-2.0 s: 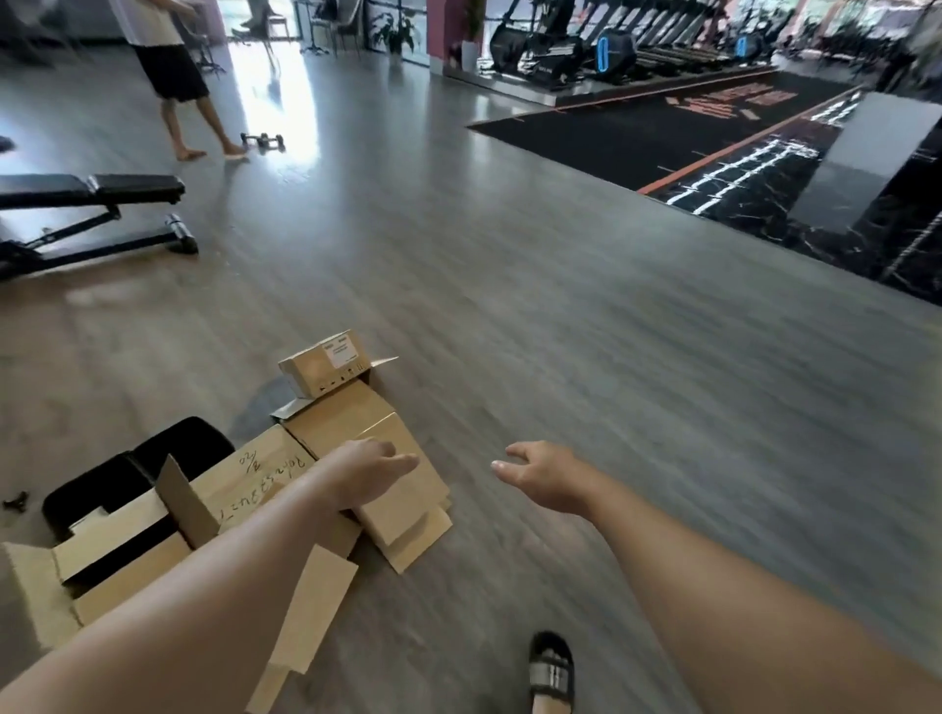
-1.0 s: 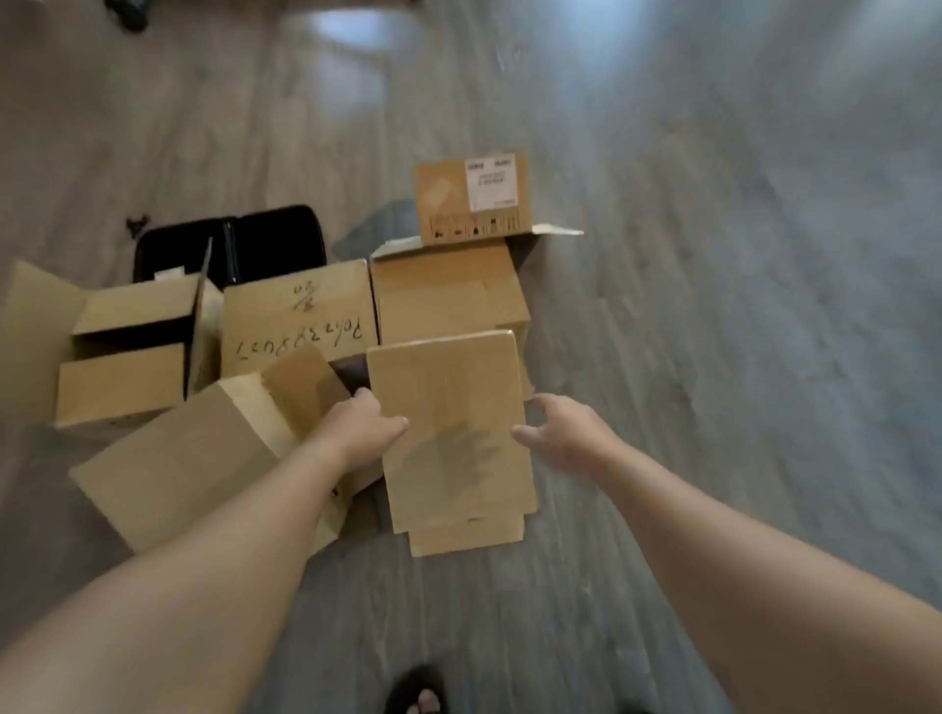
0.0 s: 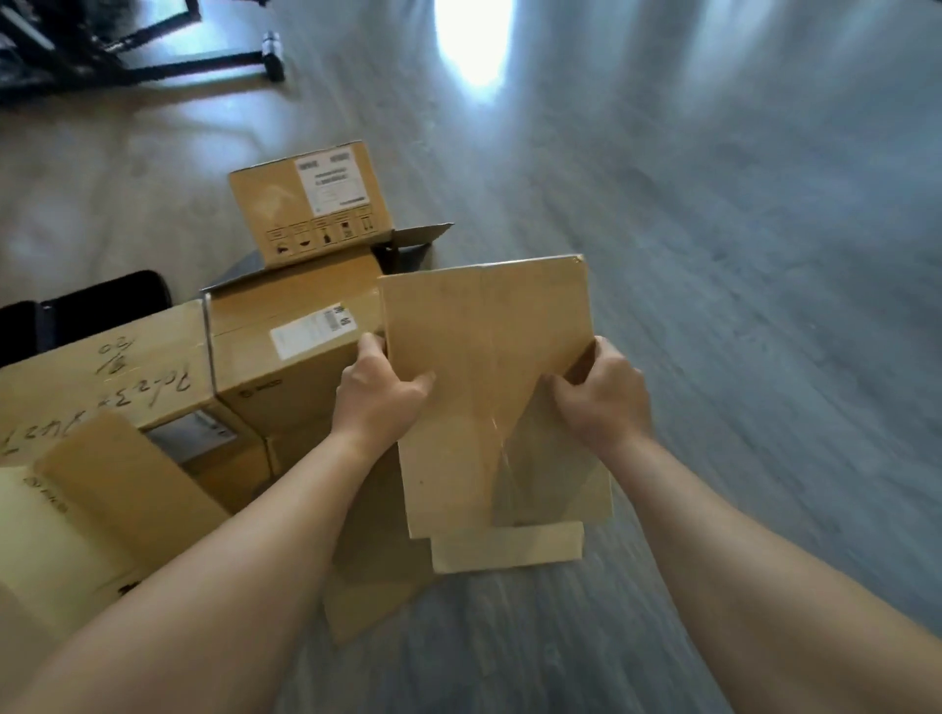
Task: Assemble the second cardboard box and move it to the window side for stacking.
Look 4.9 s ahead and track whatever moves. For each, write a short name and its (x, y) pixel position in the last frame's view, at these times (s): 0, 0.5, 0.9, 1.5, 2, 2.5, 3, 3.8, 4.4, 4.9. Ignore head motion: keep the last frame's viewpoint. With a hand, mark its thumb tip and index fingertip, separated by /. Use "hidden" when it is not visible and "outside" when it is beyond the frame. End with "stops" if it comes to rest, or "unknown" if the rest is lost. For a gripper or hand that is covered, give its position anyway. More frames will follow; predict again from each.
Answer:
brown PICO cardboard box: (493, 397) (540, 367) (565, 413) (529, 419) (559, 396) (573, 399) (570, 392) (550, 386) (575, 418) (624, 422)
left hand: (439, 368)/(406, 346) (442, 309)/(462, 319) (458, 391)/(462, 424) (446, 353)/(432, 343) (465, 370)/(452, 354) (467, 408)/(457, 398) (536, 437)/(520, 408) (475, 407)/(445, 401) (526, 454)/(521, 413) (633, 484)/(606, 460)
right hand: (553, 372)/(578, 365) (605, 374)/(625, 352) (559, 375)/(561, 328) (596, 395)/(627, 414) (668, 369)/(682, 411) (660, 408)/(685, 387) (662, 438)/(712, 398) (554, 492)/(557, 450) (615, 448)/(641, 403) (721, 460)/(767, 412)

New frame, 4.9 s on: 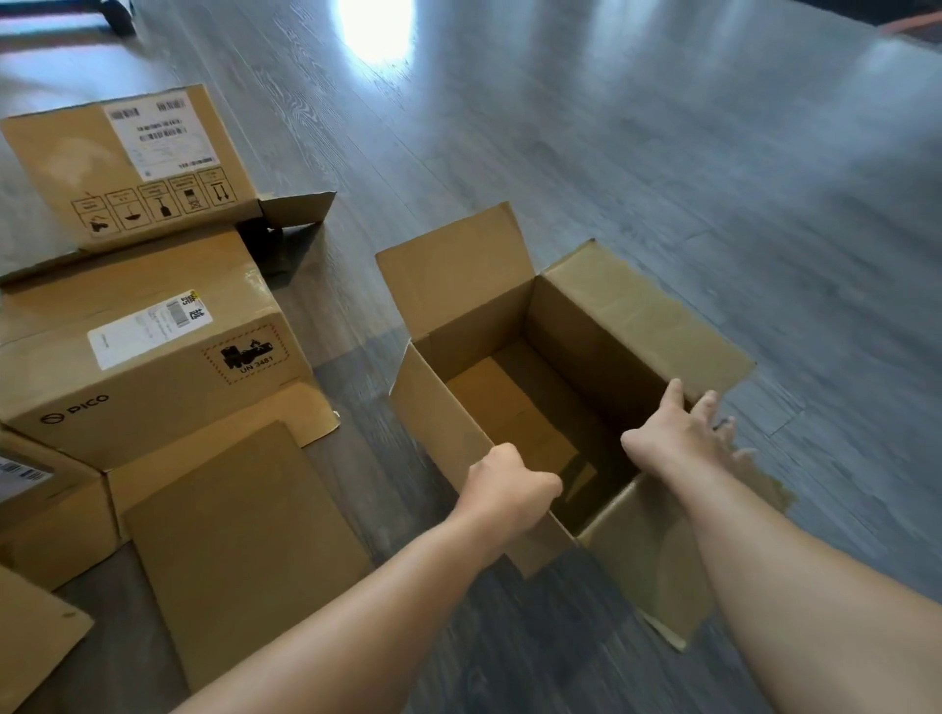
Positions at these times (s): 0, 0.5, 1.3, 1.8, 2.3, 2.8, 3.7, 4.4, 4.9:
brown PICO cardboard box: (545, 405) (552, 366) (590, 350) stops
flat cardboard sheet: (247, 559) (247, 559) (247, 559) (221, 572) (232, 530) (293, 417) (577, 351) (603, 387) (597, 365)
left hand: (550, 478)/(522, 452) (545, 451)/(533, 409) (235, 565)/(233, 571) (210, 617)/(204, 611) (195, 581)/(190, 559) (251, 459)/(223, 420) (550, 421)/(530, 367) (519, 403)/(512, 388) (508, 375)/(490, 320)
right hand: (640, 437)/(681, 382) (556, 429)/(572, 409) (377, 510)/(363, 474) (312, 574)/(317, 546) (322, 489)/(328, 482) (382, 391)/(388, 389) (636, 339)/(650, 307) (640, 394)/(683, 404) (645, 402)/(674, 378)

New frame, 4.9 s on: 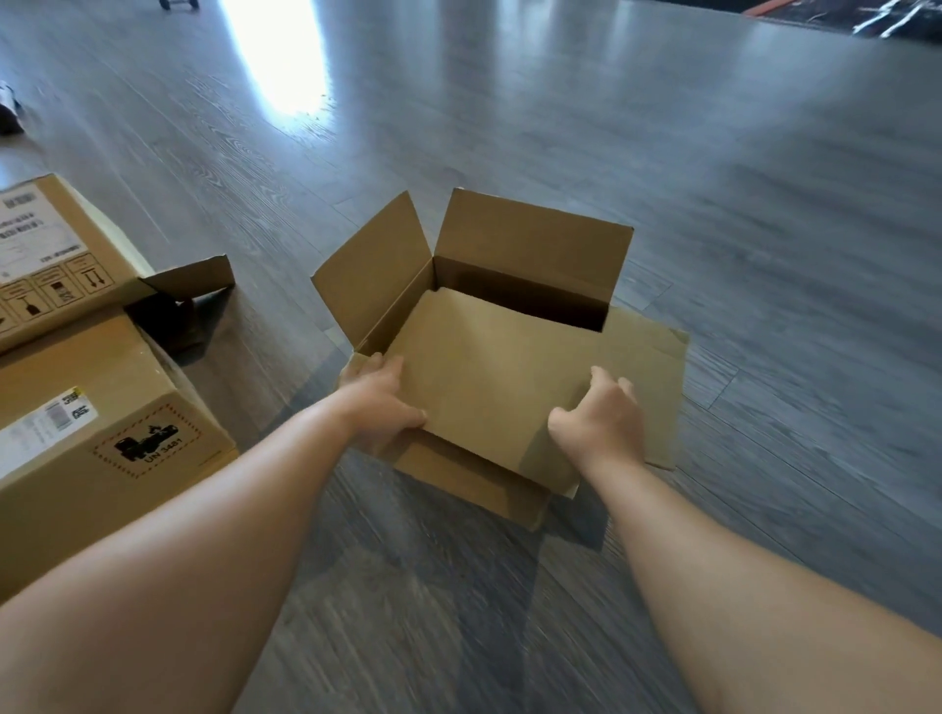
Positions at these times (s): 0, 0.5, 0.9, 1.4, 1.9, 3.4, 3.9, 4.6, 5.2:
brown PICO cardboard box: (497, 346) (493, 360) (485, 369) (357, 419) (308, 429) (300, 476) (347, 494) (349, 494) (68, 496)
flat cardboard sheet: (493, 383) (489, 345) (394, 407) (394, 407) (394, 407) hidden hidden hidden hidden
left hand: (422, 408)/(398, 355) (387, 394)/(392, 341) (390, 391)/(379, 391) (308, 459)/(295, 469) (300, 452)/(296, 465) (293, 461)/(272, 413) (317, 511)/(314, 439) (348, 475)/(306, 397) (266, 453)/(227, 398)
right hand: (561, 407)/(588, 377) (522, 417)/(553, 383) (522, 413)/(550, 394) (549, 408)/(581, 389) (527, 380)/(555, 327) (488, 431)/(508, 424) (495, 380)/(523, 357) (515, 420)/(521, 386) (448, 383)/(453, 339)

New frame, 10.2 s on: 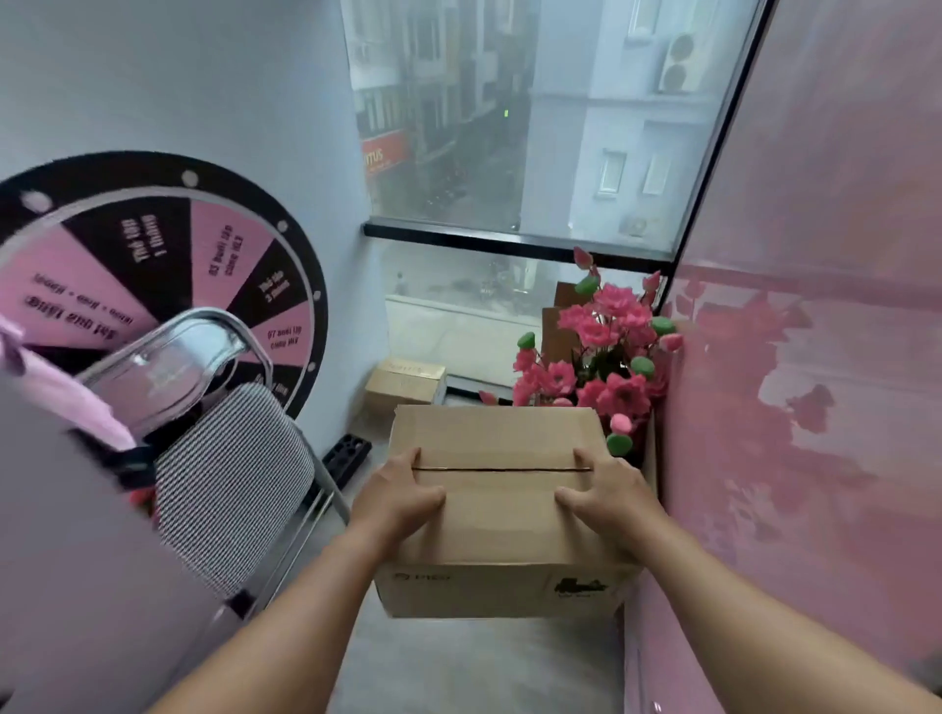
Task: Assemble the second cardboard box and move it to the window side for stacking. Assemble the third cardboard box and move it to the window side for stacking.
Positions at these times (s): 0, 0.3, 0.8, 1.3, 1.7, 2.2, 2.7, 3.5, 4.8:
brown PICO cardboard box: (503, 504) (501, 379) (476, 289) (454, 283) (470, 340) (472, 374) (471, 375) (471, 288) hidden
left hand: (443, 481)/(427, 439) (453, 378)/(438, 355) (443, 295)/(428, 282) (435, 297)/(430, 290) (450, 352)/(451, 345) (449, 386)/(453, 378) (450, 384)/(452, 382) (498, 263)/(499, 269) (610, 549)/(615, 567)
right hand: (554, 484)/(572, 445) (536, 382)/(550, 363) (502, 299)/(511, 291) (478, 302)/(492, 298) (488, 359)/(502, 354) (490, 386)/(504, 382) (489, 385)/(501, 386) (529, 279)/(542, 293) (548, 614)/(543, 695)

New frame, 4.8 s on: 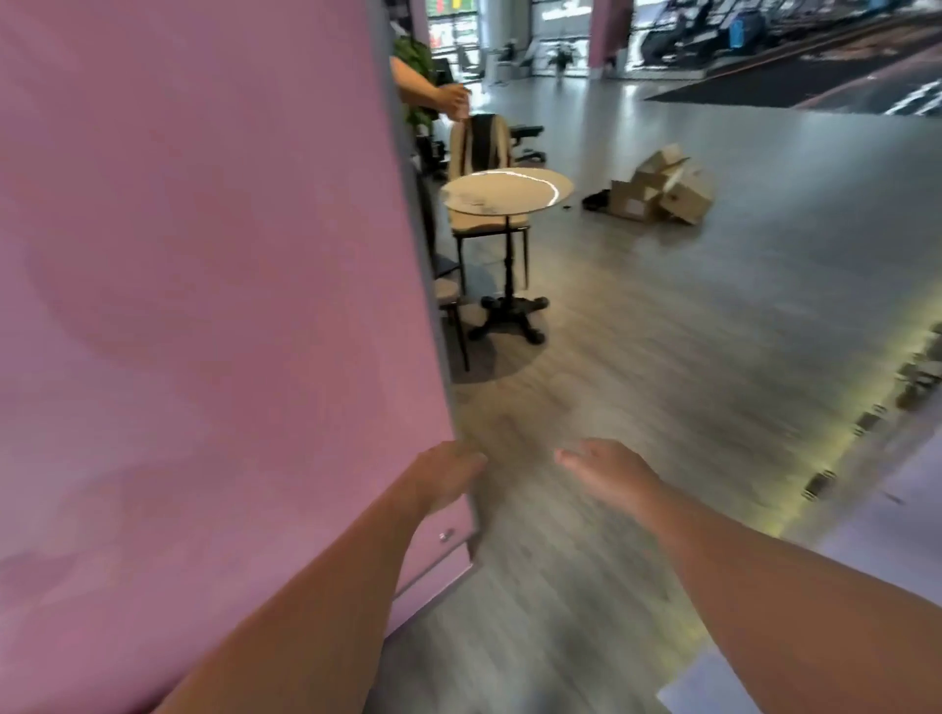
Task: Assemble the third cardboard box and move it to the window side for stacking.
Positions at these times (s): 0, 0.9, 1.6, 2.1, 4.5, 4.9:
left hand: (484, 451)/(479, 462) (664, 265)/(653, 279) (708, 180)/(699, 189) (741, 142)/(733, 154) (692, 151)/(686, 157) (679, 174)/(670, 176)
right hand: (559, 444)/(577, 440) (719, 264)/(733, 282) (753, 179)/(765, 191) (778, 145)/(787, 155) (722, 149)/(725, 157) (705, 180)/(710, 184)

